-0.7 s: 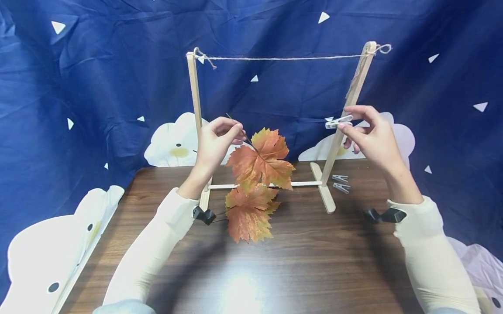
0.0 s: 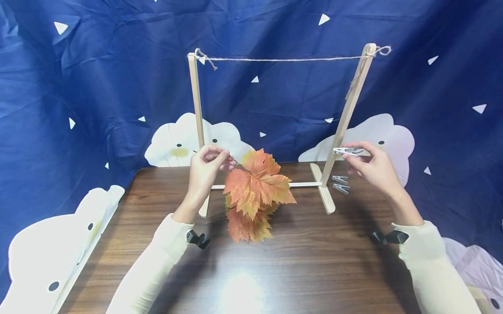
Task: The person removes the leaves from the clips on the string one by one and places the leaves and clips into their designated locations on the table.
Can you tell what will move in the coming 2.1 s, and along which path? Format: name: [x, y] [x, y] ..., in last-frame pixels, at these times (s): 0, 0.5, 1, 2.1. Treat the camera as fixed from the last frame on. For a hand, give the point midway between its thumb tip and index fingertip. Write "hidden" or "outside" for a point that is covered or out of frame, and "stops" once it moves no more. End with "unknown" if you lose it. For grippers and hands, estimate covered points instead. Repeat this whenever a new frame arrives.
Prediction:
orange maple leaf: [259, 183] [258, 194] [258, 206] [256, 216]
white clothespin: [347, 151] [345, 169] [342, 187] [342, 196]
left hand: [233, 152] [227, 171] [228, 190] [228, 218]
right hand: [349, 151] [350, 171] [348, 188] [347, 197]

